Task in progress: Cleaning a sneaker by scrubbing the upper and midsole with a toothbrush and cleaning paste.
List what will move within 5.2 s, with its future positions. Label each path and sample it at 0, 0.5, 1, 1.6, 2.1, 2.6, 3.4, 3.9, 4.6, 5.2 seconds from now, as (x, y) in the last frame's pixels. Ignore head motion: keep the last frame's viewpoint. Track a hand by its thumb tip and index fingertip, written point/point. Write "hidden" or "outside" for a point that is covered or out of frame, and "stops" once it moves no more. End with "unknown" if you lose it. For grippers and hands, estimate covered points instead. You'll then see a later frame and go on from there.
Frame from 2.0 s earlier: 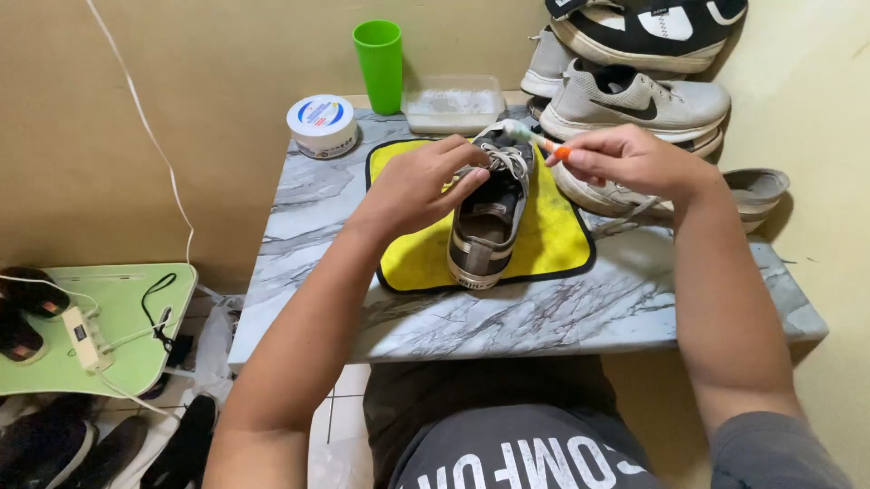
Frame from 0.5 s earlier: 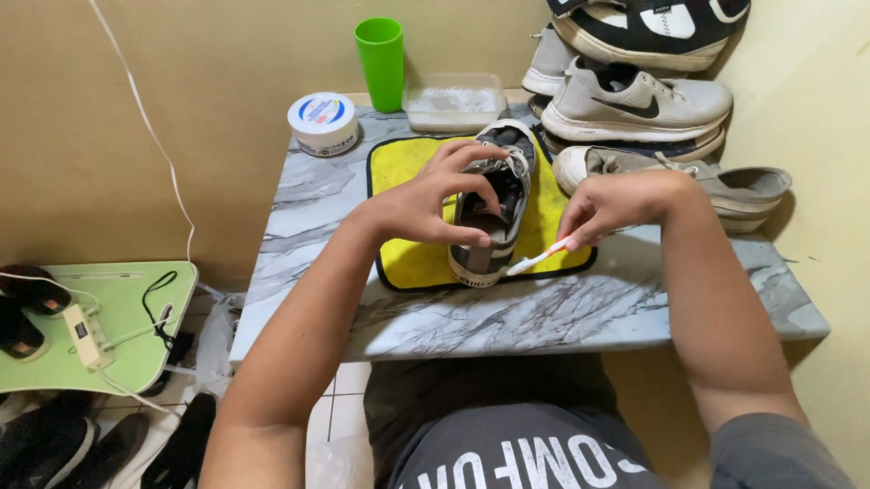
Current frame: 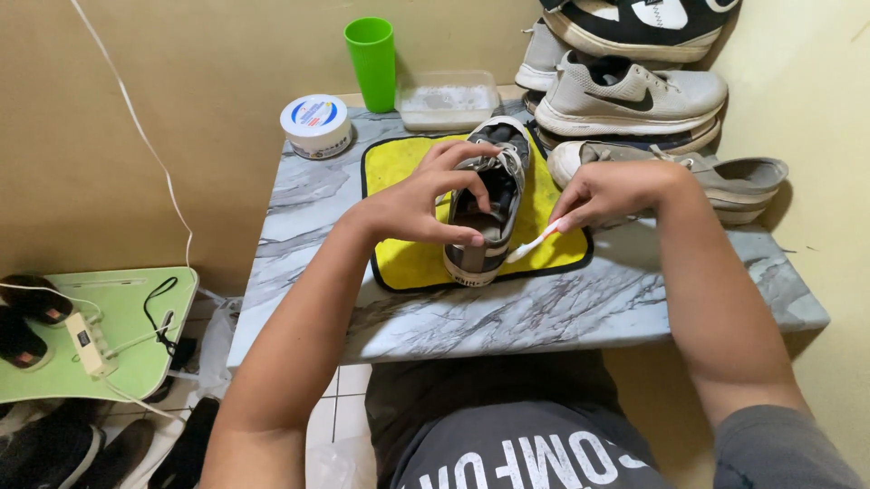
orange and white toothbrush: (555, 227) (540, 237) (525, 260) (545, 255) (545, 272) (539, 134) (492, 100) (480, 104) (458, 102) (444, 103)
left hand: (484, 242)/(490, 210) (481, 244)/(487, 212) (482, 245)/(494, 202) (479, 243)/(496, 181) (480, 241)/(495, 179) (432, 189)/(441, 164) (439, 184)/(434, 172) stops
right hand: (559, 230)/(551, 233) (542, 244)/(536, 244) (530, 262)/(530, 267) (549, 261)/(558, 261) (541, 287)/(552, 283) (554, 142)/(545, 163) (489, 102)/(499, 104) (477, 106)/(486, 104) (457, 106)/(461, 108) (451, 98)/(448, 103)

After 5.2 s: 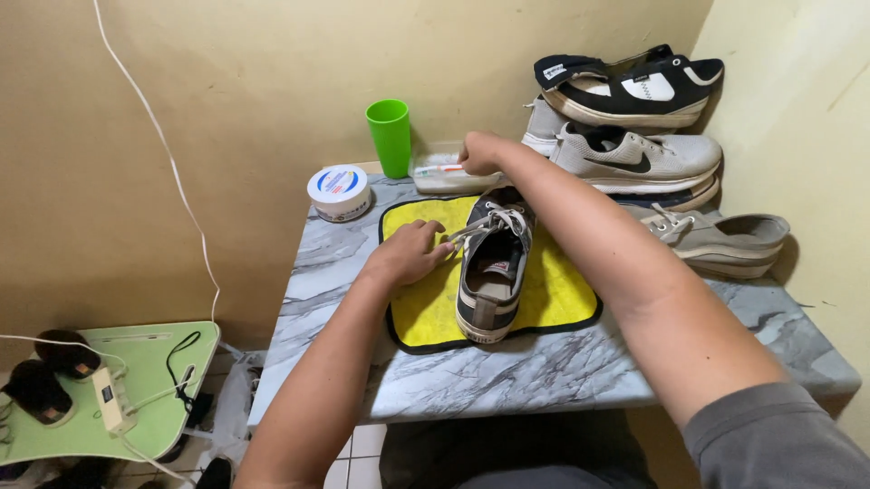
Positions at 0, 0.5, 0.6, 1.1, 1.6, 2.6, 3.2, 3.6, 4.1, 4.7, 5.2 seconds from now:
dark gray sneaker with white sole: (495, 264) (495, 264) (495, 264) (495, 264) (495, 264) (495, 264) (495, 264) (494, 262) (499, 251) (475, 189) (482, 235)
orange and white toothbrush: (455, 167) (466, 160) (462, 167) (475, 152) (488, 146) (480, 151) (482, 144) (456, 191) (459, 212) (504, 133) (507, 205)
left hand: (451, 244)/(443, 232) (452, 243)/(444, 231) (452, 243)/(445, 232) (448, 248)/(441, 233) (445, 224)/(441, 223) (428, 208)/(422, 203) (438, 229)/(430, 245) (431, 249)/(416, 259) (425, 251)/(418, 254) (453, 236)/(418, 222) (442, 316)/(463, 198)
right hand: (461, 163)/(459, 167) (469, 161)/(473, 157) (462, 166)/(466, 166) (479, 152)/(482, 152) (491, 143)/(496, 150) (483, 146)/(491, 157) (486, 137)/(496, 154) (491, 233)/(478, 211) (478, 221)/(476, 220) (527, 155)/(523, 161) (522, 230)/(533, 225)

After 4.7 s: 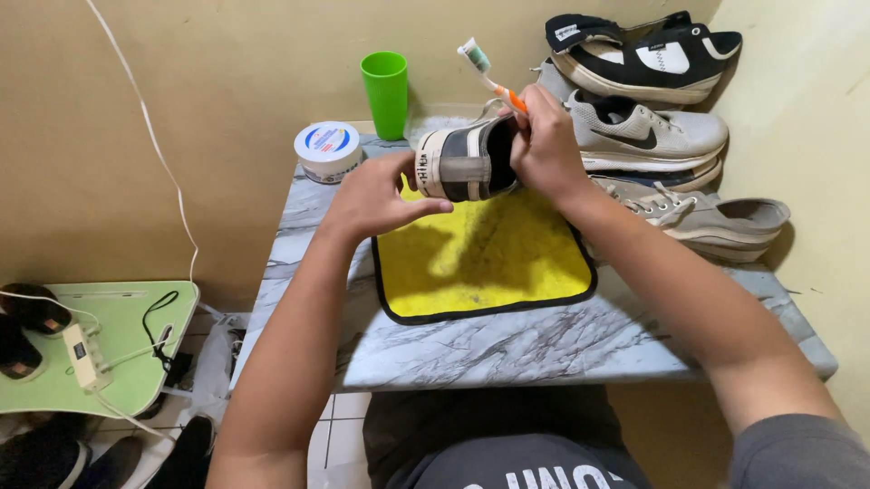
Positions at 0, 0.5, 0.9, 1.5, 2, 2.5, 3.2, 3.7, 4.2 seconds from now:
dark gray sneaker with white sole: (476, 158) (480, 206) (497, 222) stops
orange and white toothbrush: (511, 98) (508, 177) (515, 205) (531, 214) (526, 211) (520, 220) (511, 252) (511, 248) (520, 233)
left hand: (450, 206)/(413, 188) (434, 290)/(463, 167) (454, 223)/(473, 200) (474, 221)/(481, 215) (481, 207)/(490, 196) stops
right hand: (534, 124)/(529, 130) (520, 204)/(534, 199) (520, 219)/(538, 225) (533, 220)/(532, 210) (527, 206)/(524, 204) (516, 218)/(511, 215) (502, 246)/(504, 246) (501, 237)/(507, 239) (513, 222)/(519, 226)

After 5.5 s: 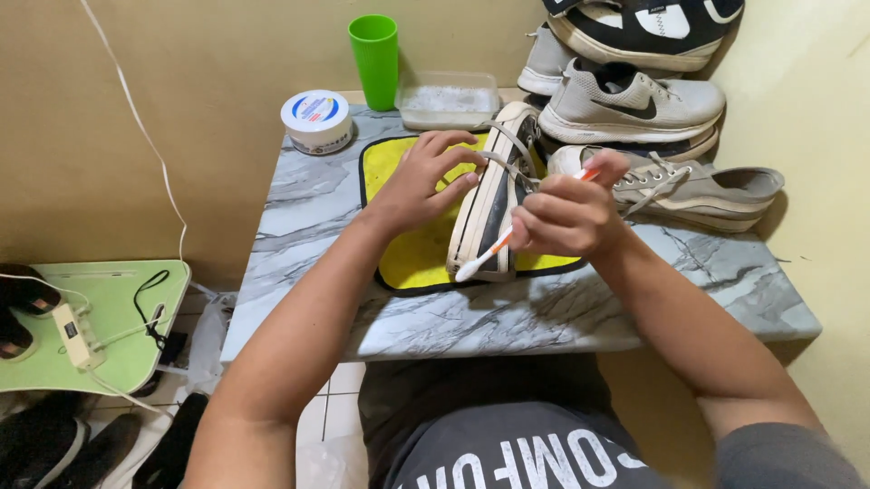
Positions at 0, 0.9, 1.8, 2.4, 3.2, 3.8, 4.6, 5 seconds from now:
dark gray sneaker with white sole: (493, 193) (494, 192) (494, 189) (470, 187) (480, 185) (485, 194) (478, 197) (476, 196)
orange and white toothbrush: (519, 228) (526, 218) (554, 205) (554, 180) (587, 122) (572, 115) (511, 134) (497, 184)
left hand: (475, 175)/(483, 166) (477, 175)/(484, 169) (478, 177)/(469, 173) (448, 171)/(440, 158) (464, 171)/(447, 142) (462, 179)/(455, 152) (453, 229)/(461, 210) (463, 219)/(490, 164)
right hand: (512, 217)/(515, 216) (517, 217)/(534, 205) (552, 175)/(567, 192) (555, 152)/(562, 184) (556, 131)/(556, 127) (582, 130)/(566, 126) (519, 116)/(519, 141) (493, 174)/(505, 176)

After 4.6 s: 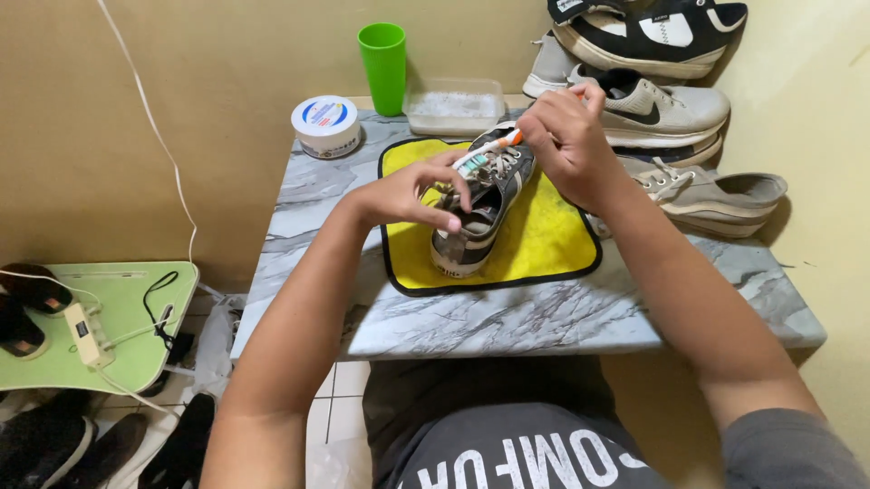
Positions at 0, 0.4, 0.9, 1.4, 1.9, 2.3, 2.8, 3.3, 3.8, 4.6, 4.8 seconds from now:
orange and white toothbrush: (515, 137) (501, 186) (496, 203) (493, 198) (498, 188) (498, 193) (490, 210) (489, 210) (495, 203) (497, 189) (495, 181)
left hand: (458, 229)/(466, 211) (467, 220)/(495, 167) (472, 217)/(487, 158) (474, 218)/(486, 154) (473, 213)/(470, 148) stops
right hand: (523, 119)/(523, 144) (497, 176)/(509, 178) (488, 200)/(504, 199) (492, 185)/(506, 183) (497, 176)/(508, 176) (491, 188)/(505, 186) (477, 212)/(495, 207) (475, 213)/(489, 207) (475, 187)/(499, 199) (484, 181)/(499, 193) (485, 167)/(500, 180)

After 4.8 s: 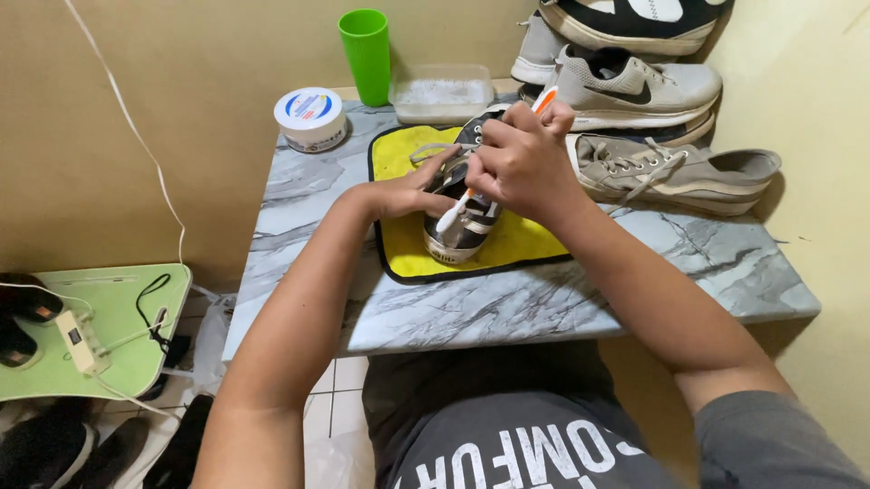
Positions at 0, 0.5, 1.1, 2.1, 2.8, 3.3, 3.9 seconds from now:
orange and white toothbrush: (487, 171) (487, 174) (494, 172) (495, 173) (483, 199) (501, 171) (492, 175)
left hand: (464, 205)/(460, 142) (464, 206)/(459, 141) (465, 207)/(459, 141) (462, 208)/(454, 142) (462, 205)/(453, 143) (462, 203)/(453, 140) (444, 201)/(452, 136)
right hand: (476, 157)/(492, 169) (479, 156)/(494, 169) (486, 155)/(499, 167) (484, 154)/(504, 169) (469, 185)/(485, 198) (489, 155)/(508, 170) (480, 159)/(495, 175)

